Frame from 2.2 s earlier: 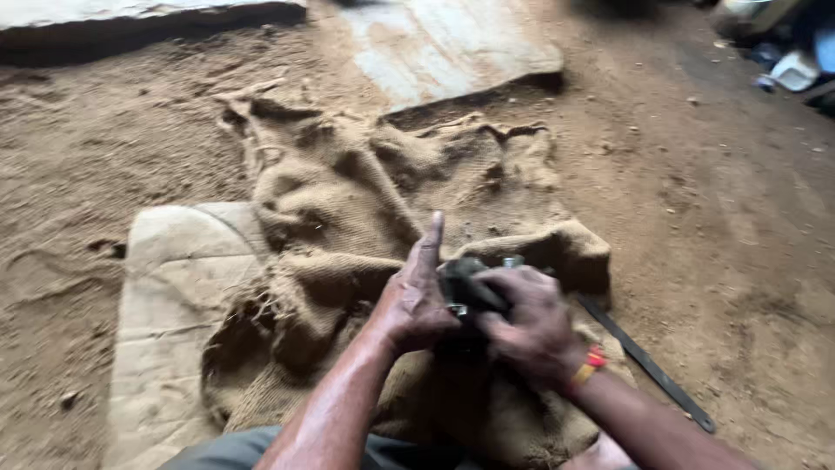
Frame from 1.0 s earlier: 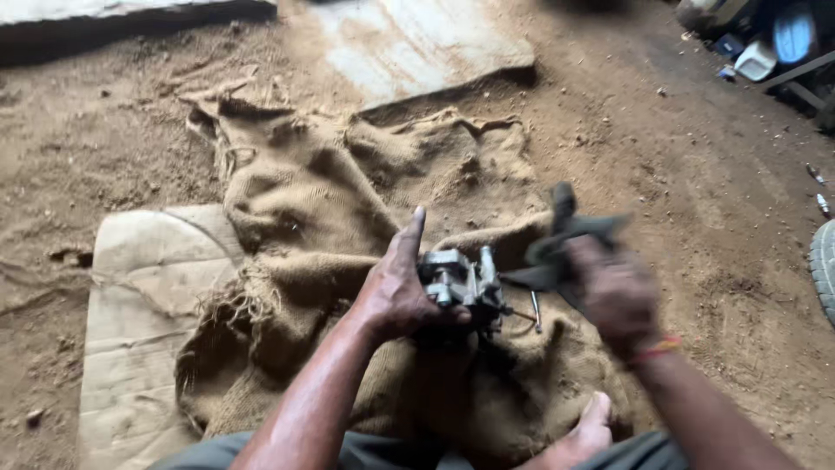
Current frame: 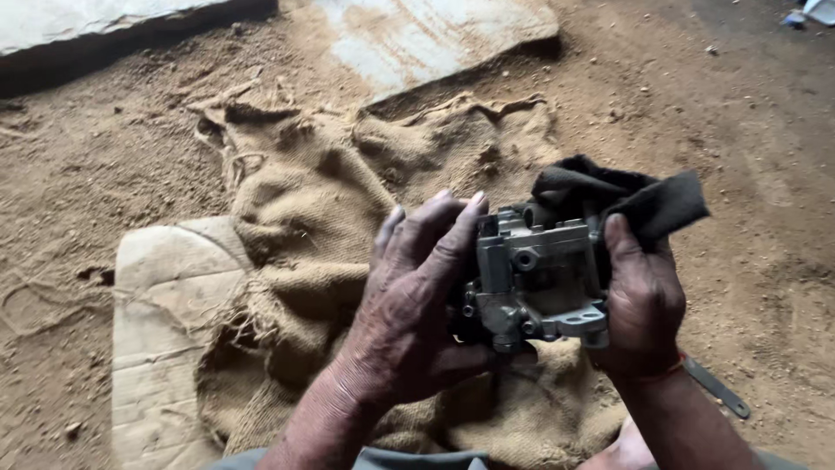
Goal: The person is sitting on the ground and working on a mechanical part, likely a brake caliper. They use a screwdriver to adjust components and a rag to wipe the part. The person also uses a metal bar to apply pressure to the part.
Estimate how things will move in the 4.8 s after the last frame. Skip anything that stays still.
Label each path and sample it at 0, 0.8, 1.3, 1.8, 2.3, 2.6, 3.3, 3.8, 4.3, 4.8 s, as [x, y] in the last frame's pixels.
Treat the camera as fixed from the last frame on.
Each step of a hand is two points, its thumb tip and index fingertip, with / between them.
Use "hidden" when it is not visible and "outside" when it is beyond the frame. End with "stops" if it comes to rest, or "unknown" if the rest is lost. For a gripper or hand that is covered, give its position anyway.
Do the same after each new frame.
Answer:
metal mechanical part with round black cover: [532, 278] [472, 276] [436, 264] [451, 271] [461, 279] [455, 290] [476, 283] [472, 289] [499, 272] [470, 253]
dark rag: [620, 198] [593, 224] [458, 285] [498, 260] [591, 236] [477, 245] [589, 213] [493, 246] [550, 216] [482, 263]
left hand: [496, 359]/[473, 203] [477, 337]/[422, 214] [471, 323]/[431, 210] [462, 311]/[424, 203] [474, 345]/[426, 212] [475, 352]/[439, 217] [482, 350]/[439, 208] [485, 346]/[440, 203] [498, 336]/[439, 185] [492, 319]/[459, 211]
right hand: [615, 221]/[581, 182] [591, 238]/[576, 170] [480, 332]/[479, 290] [491, 299]/[494, 272] [605, 238]/[593, 243] [487, 273]/[489, 238] [613, 201]/[578, 187] [493, 271]/[475, 249] [557, 237]/[536, 222] [500, 283]/[472, 244]

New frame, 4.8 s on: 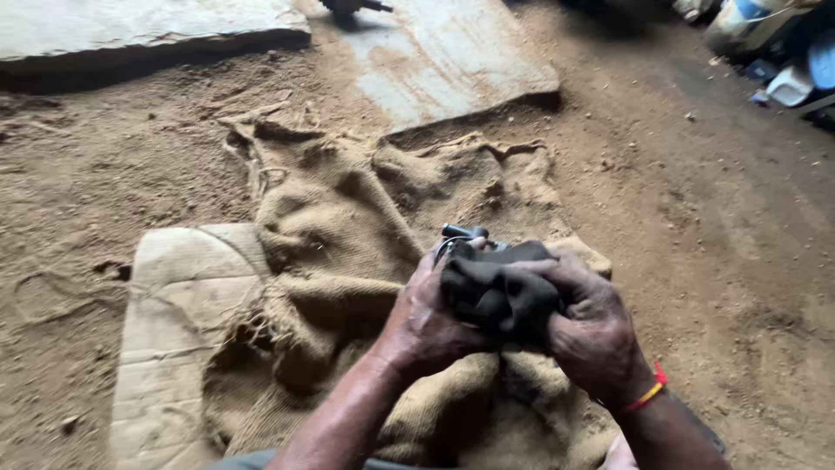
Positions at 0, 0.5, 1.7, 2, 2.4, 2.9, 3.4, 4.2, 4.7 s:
metal mechanical part with round black cover: [489, 281] [516, 295] [574, 263] [549, 267] [491, 292] [499, 298] [497, 301] [517, 314] [508, 308]
dark rag: [502, 290] [641, 246] [666, 239] [633, 240] [547, 276] [624, 258] [544, 306] [581, 297] [595, 299]
left hand: [506, 343]/[481, 242] [518, 345]/[493, 239] [569, 326]/[524, 223] [538, 330]/[483, 207] [493, 336]/[453, 237] [507, 320]/[463, 236] [500, 333]/[469, 250] [515, 363]/[511, 268] [504, 336]/[490, 250]
right hand: [517, 310]/[496, 272] [641, 226]/[598, 215] [673, 246]/[641, 209] [629, 257]/[610, 221] [547, 289]/[528, 260] [642, 264]/[626, 224] [561, 335]/[550, 307] [590, 298]/[590, 273] [628, 280]/[616, 270]

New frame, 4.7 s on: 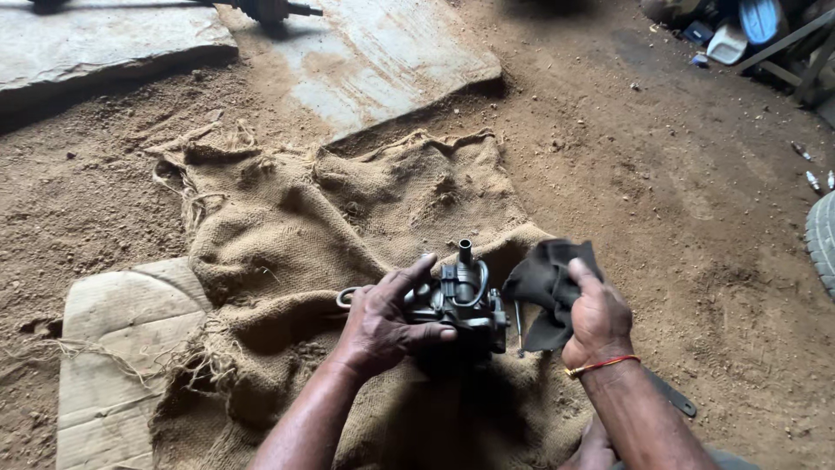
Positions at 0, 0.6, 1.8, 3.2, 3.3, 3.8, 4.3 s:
metal mechanical part with round black cover: [457, 311] [448, 306] [456, 313] [448, 304] [448, 301] [427, 290] [427, 284]
dark rag: [548, 285] [489, 271] [512, 284] [526, 279] [531, 275] [450, 295] [442, 301]
left hand: [454, 341]/[432, 253] [448, 336]/[425, 252] [453, 350]/[435, 265] [446, 320]/[411, 247] [446, 317]/[408, 246] [421, 308]/[408, 244] [435, 308]/[405, 242]
right hand: [576, 261]/[565, 252] [477, 284]/[476, 287] [502, 288]/[484, 271] [528, 284]/[510, 272] [506, 279]/[498, 271] [432, 345]/[462, 289] [466, 335]/[457, 288]

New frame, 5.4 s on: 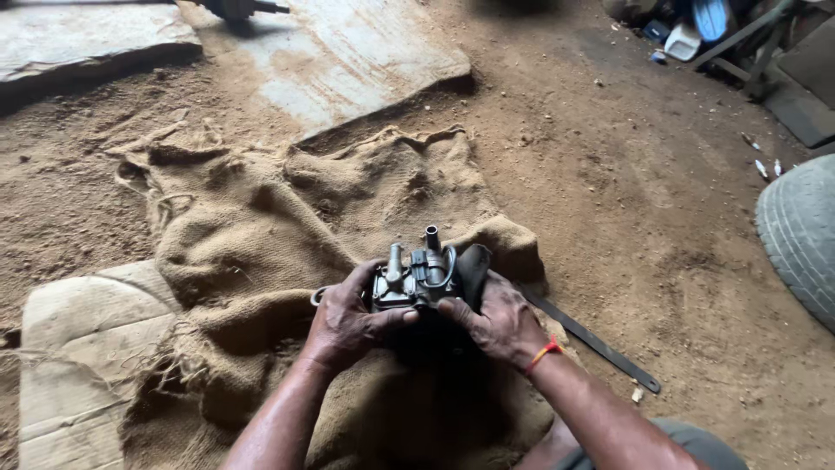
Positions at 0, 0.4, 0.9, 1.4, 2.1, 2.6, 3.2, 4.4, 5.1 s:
metal mechanical part with round black cover: [417, 294] [430, 290] [431, 309] [437, 306] [448, 297] [427, 328] [423, 312] [379, 260] [431, 317]
dark rag: [471, 274] [542, 276] [482, 287] [492, 285] [509, 353] [496, 340] [476, 360] [507, 297] [541, 255]
left hand: [421, 317]/[396, 262] [416, 312]/[391, 268] [424, 343]/[403, 273] [399, 343]/[375, 282] [384, 263]/[363, 277] [390, 319]/[360, 307] [390, 328]/[362, 292] [369, 307]/[294, 253] [362, 341]/[361, 277]
right hand: [441, 302]/[451, 267] [557, 252]/[546, 238] [466, 296]/[460, 278] [472, 297]/[468, 281] [507, 259]/[483, 259] [488, 291]/[487, 291] [482, 286]/[458, 292] [519, 260]/[518, 261] [587, 225]/[567, 211]

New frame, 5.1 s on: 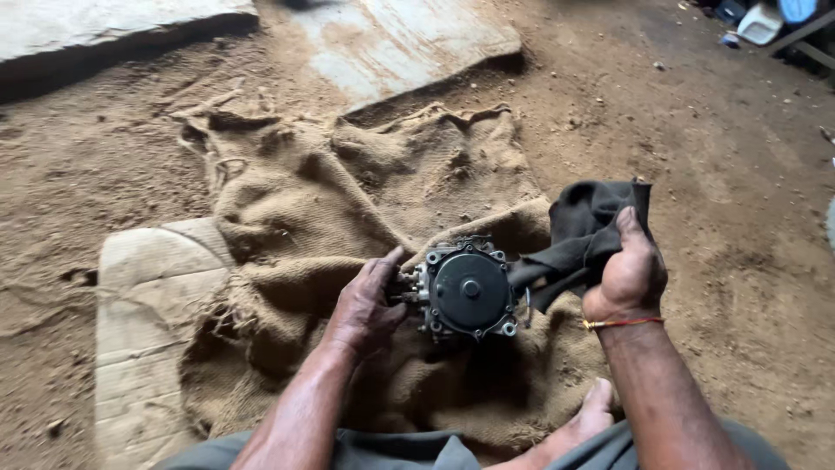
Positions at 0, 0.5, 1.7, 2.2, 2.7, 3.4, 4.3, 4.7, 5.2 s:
metal mechanical part with round black cover: [468, 290] [454, 287] [436, 287] [438, 289] [444, 283] [447, 291] stops
dark rag: [584, 238] [483, 280] [500, 261] [480, 259] [483, 282] [462, 292] [450, 292] stops
left hand: [401, 306]/[404, 246] [402, 315]/[406, 272] [423, 337]/[382, 264] [421, 336]/[383, 264] [420, 334]/[387, 264] [414, 341]/[384, 272] [412, 339]/[381, 271] stops
right hand: [636, 209]/[616, 194] [418, 347]/[424, 280] [420, 283]/[444, 230] [414, 276]/[444, 228] [421, 357]/[440, 283] [439, 373]/[446, 295] [428, 326]/[450, 258] [443, 313]/[476, 252] [439, 312]/[463, 253]

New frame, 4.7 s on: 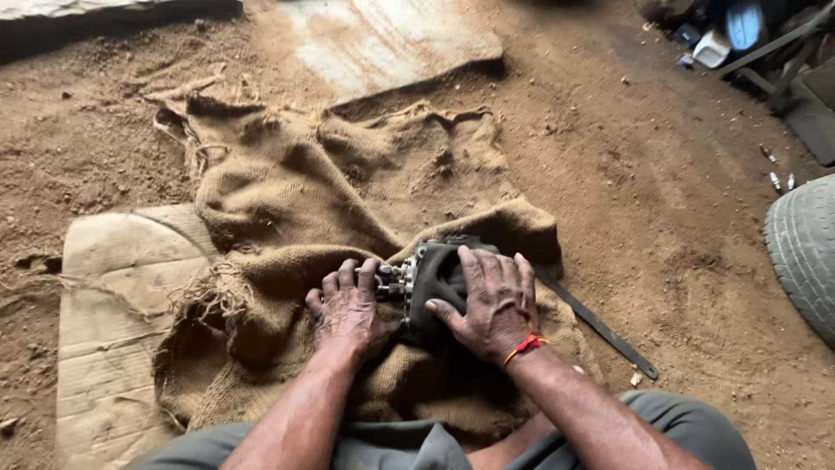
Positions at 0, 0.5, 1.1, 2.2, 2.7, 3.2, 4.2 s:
metal mechanical part with round black cover: [433, 281] [435, 284] [436, 280] [444, 277] [448, 278] [457, 276] [459, 280]
dark rag: [446, 281] [442, 281] [449, 276] [461, 276] [463, 277] [478, 300] [506, 321]
left hand: [406, 327]/[376, 257] [406, 326]/[373, 259] [391, 320]/[374, 244] [432, 333]/[407, 241] [435, 337]/[411, 243] [434, 334]/[411, 240] [426, 339]/[412, 238]
right hand: [436, 303]/[470, 244] [431, 302]/[457, 245] [440, 298]/[471, 246] [443, 302]/[474, 243] [449, 315]/[477, 254] [482, 332]/[477, 314] [529, 319]/[504, 314]

